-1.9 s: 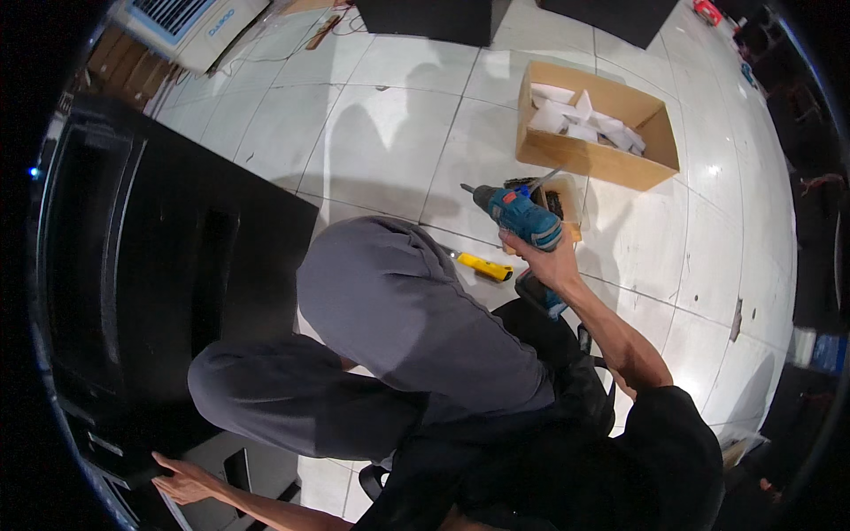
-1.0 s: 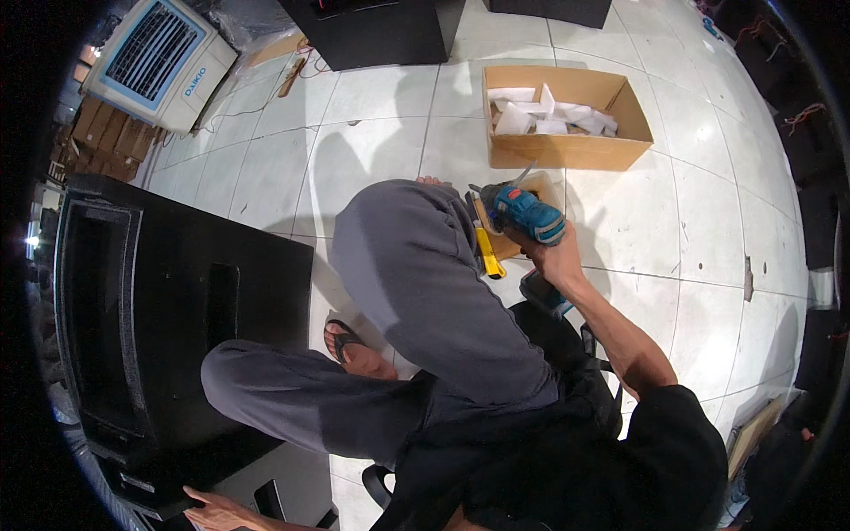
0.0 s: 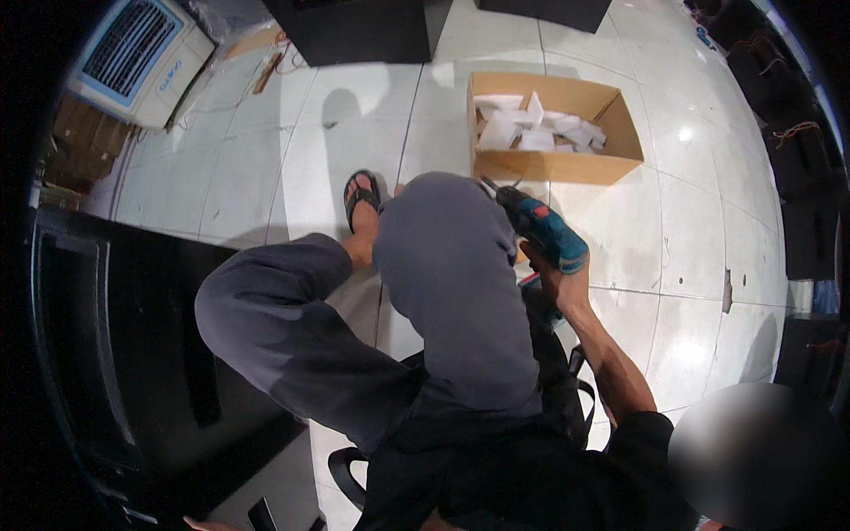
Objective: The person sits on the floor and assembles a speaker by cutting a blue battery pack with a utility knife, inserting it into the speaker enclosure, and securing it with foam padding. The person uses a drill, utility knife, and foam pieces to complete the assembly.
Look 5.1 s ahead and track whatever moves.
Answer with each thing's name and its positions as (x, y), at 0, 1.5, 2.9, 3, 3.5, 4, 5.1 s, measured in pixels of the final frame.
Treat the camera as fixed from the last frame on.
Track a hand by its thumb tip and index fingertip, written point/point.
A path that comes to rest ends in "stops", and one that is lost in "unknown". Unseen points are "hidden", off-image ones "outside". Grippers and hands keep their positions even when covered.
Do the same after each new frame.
teal cordless drill: (546, 235) (598, 262) (597, 220) stops
plastic tub of screws and scissors on a wooden board: (507, 228) (507, 228) (504, 228) (503, 229) (539, 182) (564, 102) (564, 102)
left hand: (184, 517)/outside (410, 185)/(419, 181) (422, 190)/(425, 181) (420, 190)/(423, 181) (422, 186)/(427, 182) (422, 185)/(428, 181) (333, 211)/(337, 208)
right hand: (527, 246)/(532, 227) (592, 281)/(602, 261) (507, 225)/(521, 242) (508, 235)/(522, 241) (546, 168)/(554, 175) (470, 271)/(493, 264) (543, 250)/(554, 249)

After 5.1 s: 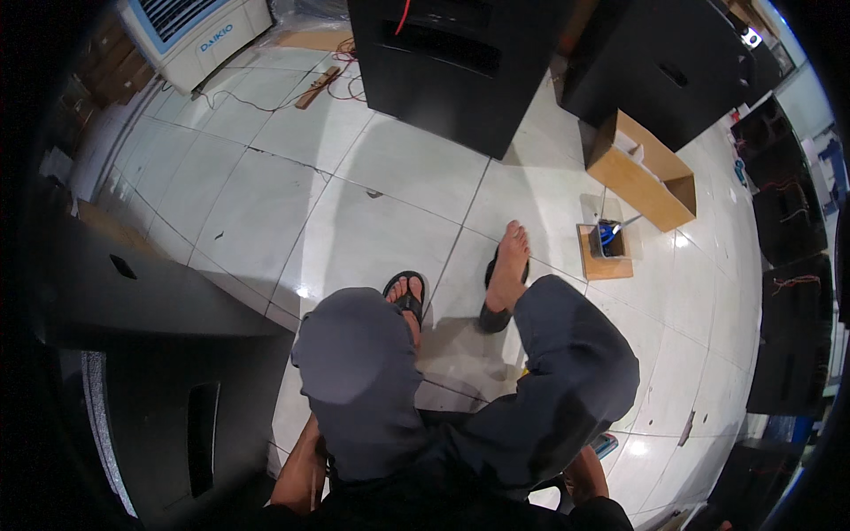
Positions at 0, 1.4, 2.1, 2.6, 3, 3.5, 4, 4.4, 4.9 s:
yellow utility knife: hidden (581, 190) (580, 183) (589, 193) (624, 186) (632, 181) (641, 180) (629, 152) (603, 138)
blue battery pack with red lead: outside outside outside outside outside (579, 41) (568, 142) (566, 173) (559, 191)
left hand: (358, 314)/(363, 308) (344, 188)/(342, 191) outside outside unknown
right hand: (546, 390)/(554, 386) (560, 277)/(569, 275) (563, 251)/(572, 248) (565, 247)/(572, 245) (596, 220)/(581, 223) (608, 202)/(587, 213) (606, 237)/(596, 247) (593, 237)/(597, 227) (572, 248)/(581, 225)

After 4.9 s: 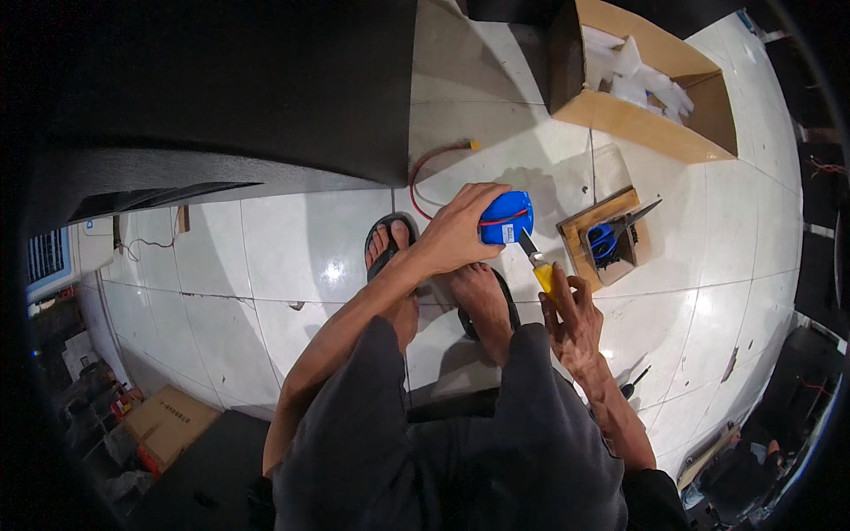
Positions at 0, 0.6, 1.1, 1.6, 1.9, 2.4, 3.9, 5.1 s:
yellow utility knife: (542, 269) (536, 268) (537, 268) (537, 268) (535, 266) (533, 266) (547, 254) (558, 235)
left hand: (498, 249)/(505, 189) (495, 248)/(510, 194) (500, 248)/(508, 196) (499, 247)/(508, 197) (498, 246)/(510, 198) (495, 251)/(508, 198) (479, 243)/(516, 205) (493, 254)/(499, 207)
right hand: (547, 300)/(556, 265) (538, 295)/(549, 261) (536, 295)/(551, 260) (536, 295)/(552, 261) (531, 295)/(550, 260) (529, 296)/(550, 262) (563, 275)/(557, 244) (564, 240)/(572, 238)

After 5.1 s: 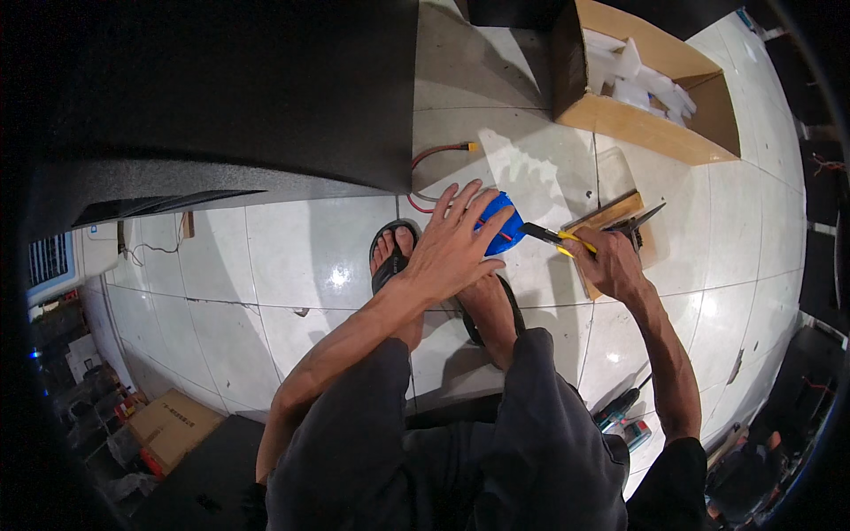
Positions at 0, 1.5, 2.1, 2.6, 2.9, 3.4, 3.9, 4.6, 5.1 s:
yellow utility knife: (562, 240) (553, 230) (571, 227) (565, 241) (555, 235) (552, 232) (552, 232) (554, 237) (545, 251)
left hand: (497, 260)/(503, 213) (494, 264)/(487, 238) (509, 255)/(508, 237) (511, 255)/(508, 249) stops
right hand: (568, 245)/(576, 243) (549, 251)/(574, 226) (567, 246)/(591, 227) (555, 259)/(581, 245) (547, 255)/(577, 242) (547, 254)/(578, 239) (544, 254)/(575, 241) (544, 257)/(572, 241) (534, 270)/(562, 267)

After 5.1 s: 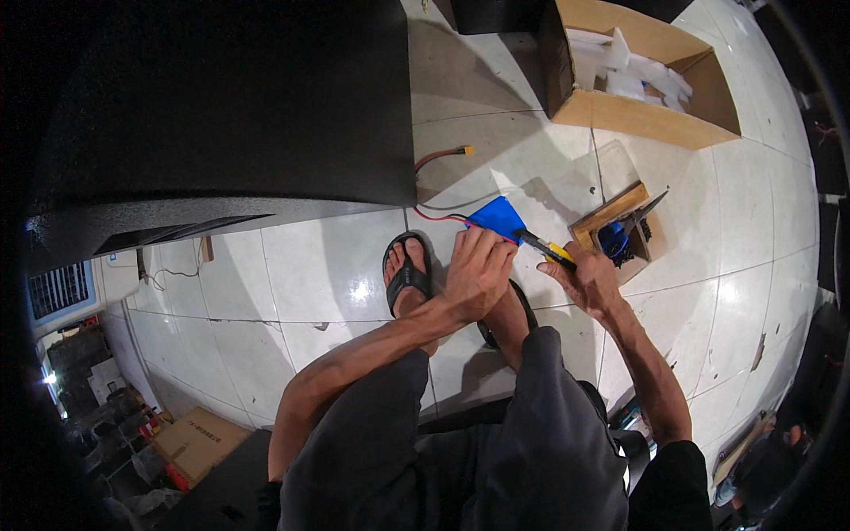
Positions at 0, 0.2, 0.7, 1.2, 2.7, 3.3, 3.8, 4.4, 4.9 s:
yellow utility knife: (551, 251) (547, 256) (545, 260) (551, 254) (530, 247) (548, 232) (542, 232) (537, 224) (551, 251)
small scrap of blue wrap: hidden hidden hidden hidden (523, 216) hidden hidden (523, 222) (644, 85)
left hand: (511, 259)/(512, 249) (510, 260)/(512, 249) (509, 269)/(512, 251) (509, 275)/(517, 248) (506, 250)/(491, 200) stops
right hand: (541, 270)/(571, 266) (538, 275)/(563, 272) (537, 275)/(561, 276) (527, 257)/(528, 257) (529, 261)/(540, 238) (539, 246)/(553, 227) (537, 236)/(548, 227) (529, 222)/(529, 218) (635, 104)/(642, 93)

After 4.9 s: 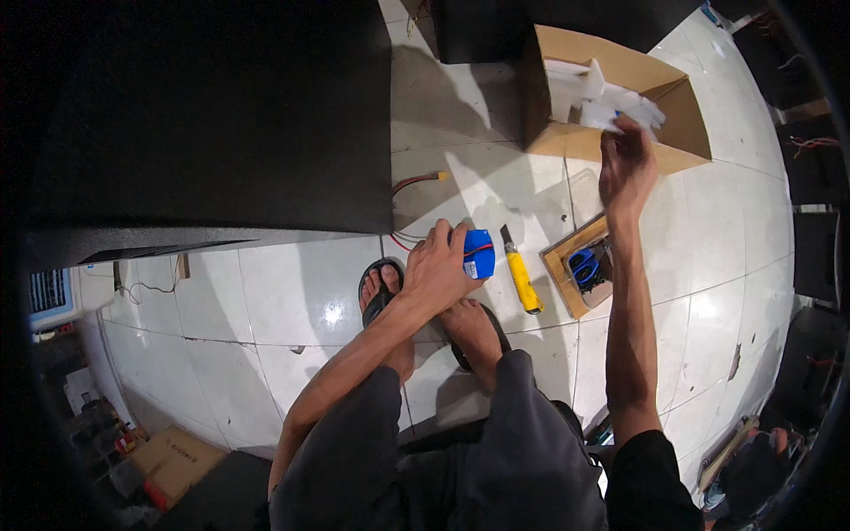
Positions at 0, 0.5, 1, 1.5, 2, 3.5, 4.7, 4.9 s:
blue battery pack with red lead: (477, 254) (475, 254) (478, 254) (476, 252) (461, 262) stops
large black open-top speaker cabinet: (216, 133) (216, 133) (216, 133) (216, 133) (216, 133) (249, 103) (241, 100) (227, 132)
left hand: (477, 278)/(463, 229) (476, 276)/(462, 226) (475, 278)/(467, 228) (474, 282)/(467, 221) (332, 285)/(323, 273) unknown
right hand: (609, 135)/(616, 124) (500, 289)/(507, 275) (475, 326)/(479, 318) (478, 324)/(482, 315) (532, 290)/(533, 281) unknown

